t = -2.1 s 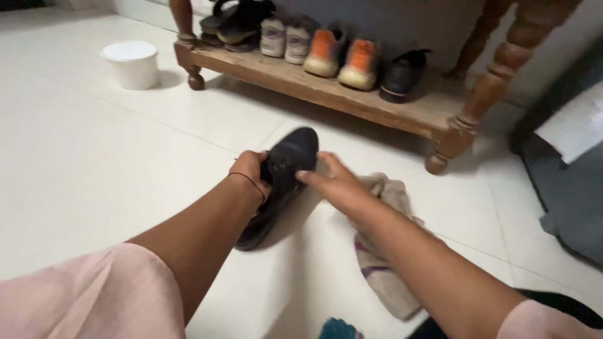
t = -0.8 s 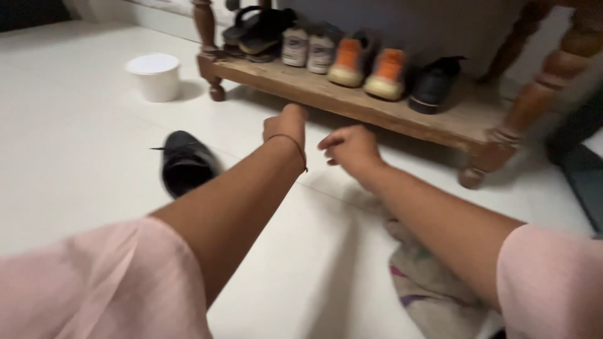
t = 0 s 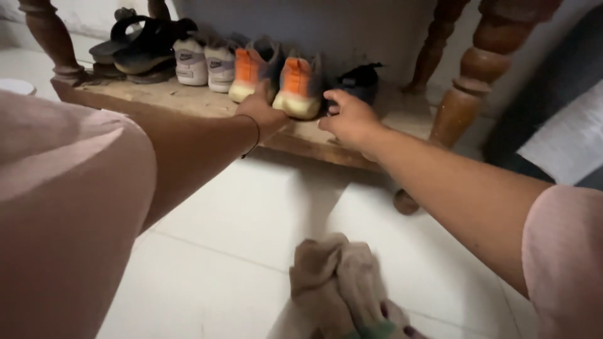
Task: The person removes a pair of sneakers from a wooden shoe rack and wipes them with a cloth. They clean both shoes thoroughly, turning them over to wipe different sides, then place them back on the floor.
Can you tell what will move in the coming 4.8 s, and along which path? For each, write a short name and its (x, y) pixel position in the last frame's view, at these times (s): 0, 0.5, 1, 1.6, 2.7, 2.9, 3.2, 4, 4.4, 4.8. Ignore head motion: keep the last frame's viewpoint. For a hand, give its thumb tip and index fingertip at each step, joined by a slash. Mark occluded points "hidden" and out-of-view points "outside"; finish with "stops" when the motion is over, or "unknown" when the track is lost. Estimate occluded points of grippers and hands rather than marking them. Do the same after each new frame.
white, blue and orange sneaker: (300, 86) (300, 75) (300, 99) (302, 107) (243, 278) (244, 274) (251, 288) (243, 293) (249, 287) (258, 285)
beige striped cloth: (341, 292) (341, 292) (341, 292) (341, 292) (341, 292) (341, 292) (358, 299) (317, 274) (336, 271) (338, 272)
left hand: (295, 97)/(292, 104) (295, 90)/(294, 96) (291, 104)/(289, 108) (277, 60)/(278, 93) (199, 265)/(215, 251) (233, 243)/(205, 250) (260, 256)/(236, 252) (271, 249)/(250, 274) (262, 266)/(244, 265) (263, 268)/(246, 250)
right hand: (320, 127)/(327, 94) (302, 110)/(310, 88) (312, 115)/(313, 109) (326, 68)/(312, 101) (293, 270)/(294, 271) (314, 273)/(325, 241) (321, 309)/(337, 240) (312, 302)/(285, 243) (341, 288)/(311, 260) (336, 290)/(308, 246)

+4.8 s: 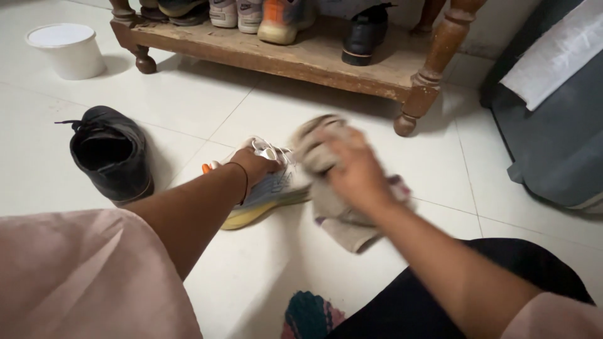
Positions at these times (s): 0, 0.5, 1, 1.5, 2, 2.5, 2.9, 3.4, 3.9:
white, blue and orange sneaker: (278, 186) (279, 183) (265, 188) (276, 182) (264, 149) (263, 159) (234, 157) (266, 163) (223, 159)
beige striped cloth: (344, 193) (360, 197) (330, 189) (351, 181) (355, 168) (342, 183) (297, 197) (343, 192) (290, 186)
left hand: (282, 166)/(268, 156) (281, 165)/(270, 159) (276, 165)/(270, 160) (274, 169)/(270, 153) (261, 169)/(262, 156) (257, 145)/(237, 165) (257, 153)/(247, 171) (262, 151)/(248, 171) (260, 144)/(253, 171)
right hand: (339, 170)/(318, 135) (348, 190)/(331, 157) (325, 199)/(294, 165) (348, 162)/(340, 120) (357, 152)/(363, 108) (333, 171)/(329, 128) (271, 181)/(261, 136) (342, 188)/(323, 149) (287, 173)/(260, 130)

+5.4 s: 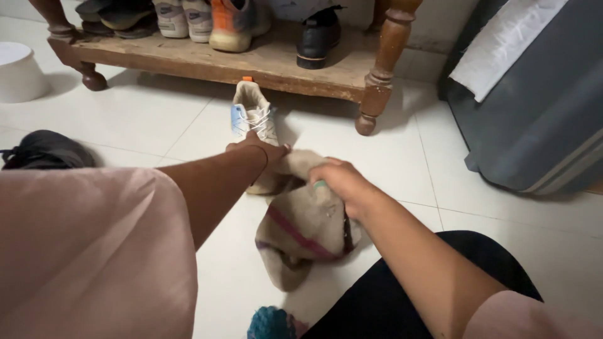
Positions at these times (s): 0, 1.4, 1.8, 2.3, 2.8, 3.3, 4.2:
white, blue and orange sneaker: (254, 127) (225, 159) (233, 161) (248, 168) (233, 172) (251, 169) (259, 144)
beige striped cloth: (303, 218) (282, 217) (284, 214) (313, 176) (291, 202) (326, 190) (269, 219)
left hand: (292, 149)/(252, 137) (239, 181)/(236, 183) (233, 206)/(222, 173) (226, 215)/(233, 176) (219, 212)/(232, 189) (216, 218)/(231, 175) (219, 213)/(228, 171)
right hand: (312, 180)/(306, 171) (265, 195)/(248, 148) (273, 181)/(256, 145) (301, 150)/(304, 127) (279, 164)/(265, 151) (299, 146)/(297, 133) (242, 191)/(225, 163)

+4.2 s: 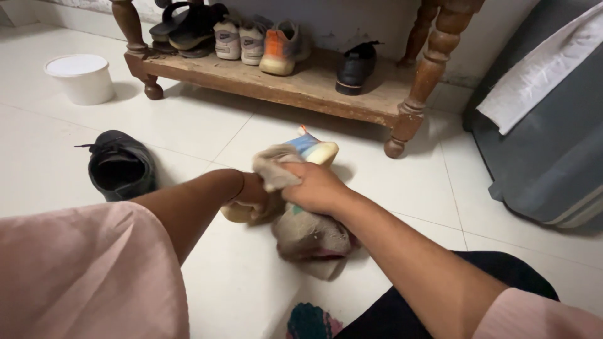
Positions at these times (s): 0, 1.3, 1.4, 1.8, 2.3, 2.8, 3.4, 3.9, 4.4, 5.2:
white, blue and orange sneaker: (297, 155) (261, 166) (266, 154) (248, 156) (269, 188) (267, 191) (284, 197) (283, 197) (268, 184) (271, 206)
beige striped cloth: (306, 221) (323, 206) (323, 203) (301, 208) (328, 219) (363, 220) (354, 215) (346, 215) (333, 201) (330, 216)
left hand: (258, 214)/(265, 178) (234, 175)/(235, 161) (243, 159)/(241, 148) (291, 97)/(276, 98) (308, 174)/(308, 152) (338, 200)/(316, 175) (285, 219)/(270, 181) (283, 219)/(269, 175) (273, 206)/(241, 153) (273, 162)/(268, 174)
right hand: (286, 194)/(272, 169) (309, 168)/(305, 149) (310, 159)/(304, 143) (302, 161)/(289, 162) (337, 174)/(327, 175) (353, 184)/(349, 169) (338, 178)/(332, 161) (325, 186)/(319, 174) (317, 162)/(318, 128) (317, 213)/(308, 182)

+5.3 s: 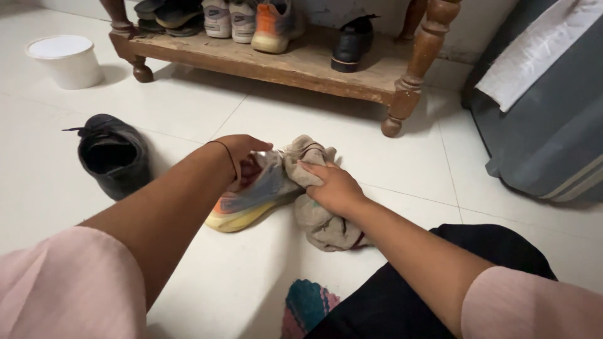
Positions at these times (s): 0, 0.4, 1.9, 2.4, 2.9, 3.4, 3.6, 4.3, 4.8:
white, blue and orange sneaker: (264, 186) (269, 185) (275, 188) (259, 194) (281, 196) (284, 192) (281, 188) (284, 163) (279, 164)
beige striped cloth: (322, 200) (327, 202) (365, 198) (323, 202) (356, 161) (378, 194) (368, 169) (365, 187) (353, 169)
left hand: (273, 144)/(267, 163) (285, 155)/(275, 169) (275, 173)/(262, 173) (266, 170)/(258, 172) (280, 184)/(269, 170) (282, 182)/(276, 174) (286, 182)/(285, 172) (287, 111)/(290, 145) (282, 139)/(270, 149)
right hand: (309, 191)/(299, 160) (309, 181)/(301, 157) (354, 184)/(332, 171) (313, 208)/(284, 190) (336, 152)/(332, 110) (354, 173)/(346, 157) (351, 161)/(346, 126) (340, 168)/(330, 141) (333, 145)/(332, 111)

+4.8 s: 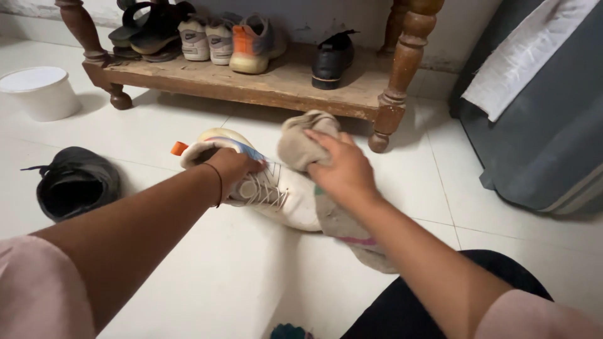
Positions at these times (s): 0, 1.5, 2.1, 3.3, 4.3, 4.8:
white, blue and orange sneaker: (264, 185) (256, 194) (250, 196) stops
beige striped cloth: (334, 188) (360, 210) (330, 203) (307, 181) (313, 172) (312, 186)
left hand: (266, 160)/(255, 170) (247, 181)/(240, 196) (244, 182)/(238, 194) (243, 171)/(220, 187) (244, 172)/(224, 185) (241, 169)/(229, 190)
right hand: (313, 166)/(311, 132) (349, 178)/(342, 164) (324, 185)/(315, 170) (308, 194)/(288, 171) (299, 197)/(292, 157) (304, 207)/(296, 188)

